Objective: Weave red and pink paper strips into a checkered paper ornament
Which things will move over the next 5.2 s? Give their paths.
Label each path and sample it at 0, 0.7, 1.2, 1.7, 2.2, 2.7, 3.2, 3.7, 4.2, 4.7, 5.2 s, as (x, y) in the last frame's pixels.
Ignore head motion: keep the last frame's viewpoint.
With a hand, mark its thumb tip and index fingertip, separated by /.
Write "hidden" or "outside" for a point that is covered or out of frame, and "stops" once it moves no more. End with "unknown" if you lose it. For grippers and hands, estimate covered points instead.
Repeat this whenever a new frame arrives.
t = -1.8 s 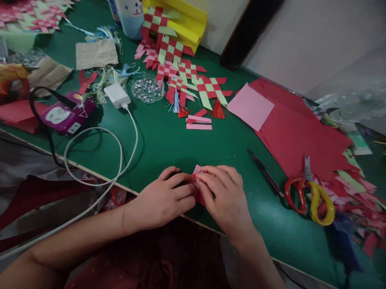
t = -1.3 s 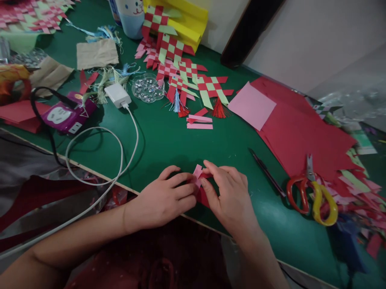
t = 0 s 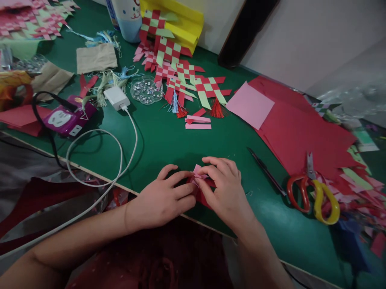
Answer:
right hand: (199, 175)/(197, 175) (205, 177)/(200, 160) (206, 182)/(201, 173) (206, 193)/(201, 195) (215, 189)/(213, 186) (214, 187)/(212, 187) (206, 186)/(206, 184) (209, 185)/(206, 183) (208, 180)/(204, 177) (200, 188)/(200, 166) (210, 188)/(203, 169)

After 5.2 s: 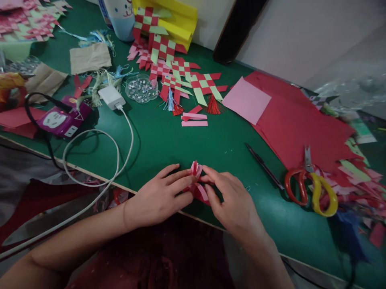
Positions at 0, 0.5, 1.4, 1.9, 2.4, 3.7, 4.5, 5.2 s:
right hand: (208, 184)/(199, 165) (202, 187)/(197, 181) (206, 177)/(199, 174) (204, 174)/(201, 178) (208, 188)/(195, 182) (205, 185)/(200, 185) (211, 179)/(200, 167) (219, 182)/(212, 169)

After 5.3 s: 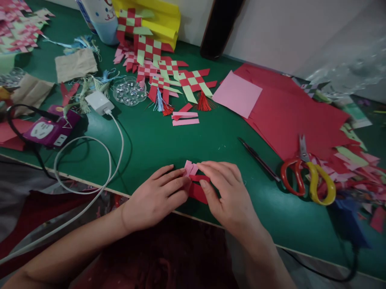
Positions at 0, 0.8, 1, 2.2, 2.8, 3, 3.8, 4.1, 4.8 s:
left hand: (182, 196)/(187, 194) (180, 192)/(186, 192) (182, 193)/(187, 189) (187, 190)/(192, 183) (174, 195)/(184, 191) (174, 195)/(183, 190) (175, 196)/(183, 191) (181, 201)/(189, 189) (182, 202)/(188, 189)
right hand: (205, 180)/(198, 165) (200, 169)/(194, 162) (201, 168)/(196, 159) (202, 185)/(196, 180) (198, 185)/(193, 177) (189, 186)/(188, 168) (199, 182)/(194, 167) (197, 171)/(190, 159) (200, 184)/(197, 179)

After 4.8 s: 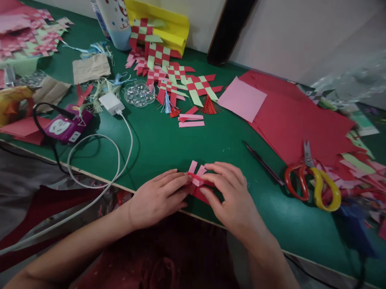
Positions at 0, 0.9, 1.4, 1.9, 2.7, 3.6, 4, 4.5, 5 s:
right hand: (205, 184)/(202, 179) (196, 168)/(197, 174) (198, 177)/(191, 169) (195, 168)/(194, 168) (205, 170)/(198, 167) (210, 184)/(205, 172) (207, 183)/(204, 171) (203, 167)/(198, 168) (211, 173)/(205, 174)

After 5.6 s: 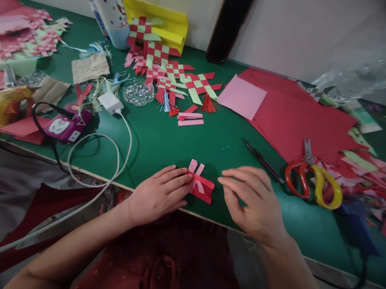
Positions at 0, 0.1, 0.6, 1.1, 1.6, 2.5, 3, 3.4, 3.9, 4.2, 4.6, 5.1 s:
left hand: (186, 201)/(193, 186) (186, 201)/(193, 187) (186, 201)/(193, 186) (185, 198)/(189, 186) (185, 198)/(191, 186) (185, 197)/(191, 186) (184, 197)/(189, 187) (185, 197)/(190, 187) (185, 197)/(191, 185) (194, 214)/(204, 185) (193, 214)/(203, 178) (188, 194)/(194, 173)
right hand: (227, 188)/(215, 183) (218, 191)/(212, 186) (201, 181)/(198, 182) (202, 176)/(196, 171) (202, 172)/(193, 167) (208, 182)/(209, 176) (209, 180)/(208, 183) (209, 181)/(206, 179) (207, 197)/(200, 185) (207, 197)/(202, 186) (207, 199)/(201, 188) (207, 206)/(198, 196)

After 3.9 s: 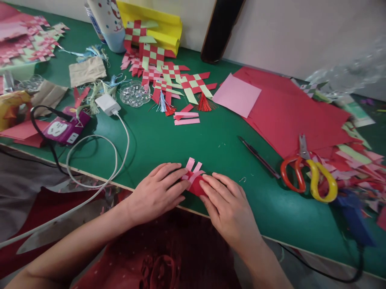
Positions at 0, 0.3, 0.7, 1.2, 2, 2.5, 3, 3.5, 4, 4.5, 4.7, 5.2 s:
left hand: (183, 195)/(189, 182) (192, 211)/(201, 182) (191, 211)/(200, 175) (185, 192)/(191, 170) (182, 187)/(184, 180) (192, 188)/(198, 182) (189, 187)/(190, 177) (188, 185)/(189, 182) (189, 186)/(190, 183) (187, 185)/(190, 184) (187, 185)/(194, 185) (190, 185)/(187, 182)
right hand: (205, 193)/(197, 182) (204, 194)/(199, 183) (204, 196)/(199, 186) (205, 203)/(195, 193) (202, 196)/(197, 184) (204, 197)/(198, 186) (204, 196)/(198, 187) (210, 192)/(208, 189) (211, 188)/(208, 191) (206, 177)/(208, 178) (202, 173)/(205, 174) (201, 175)/(195, 169)

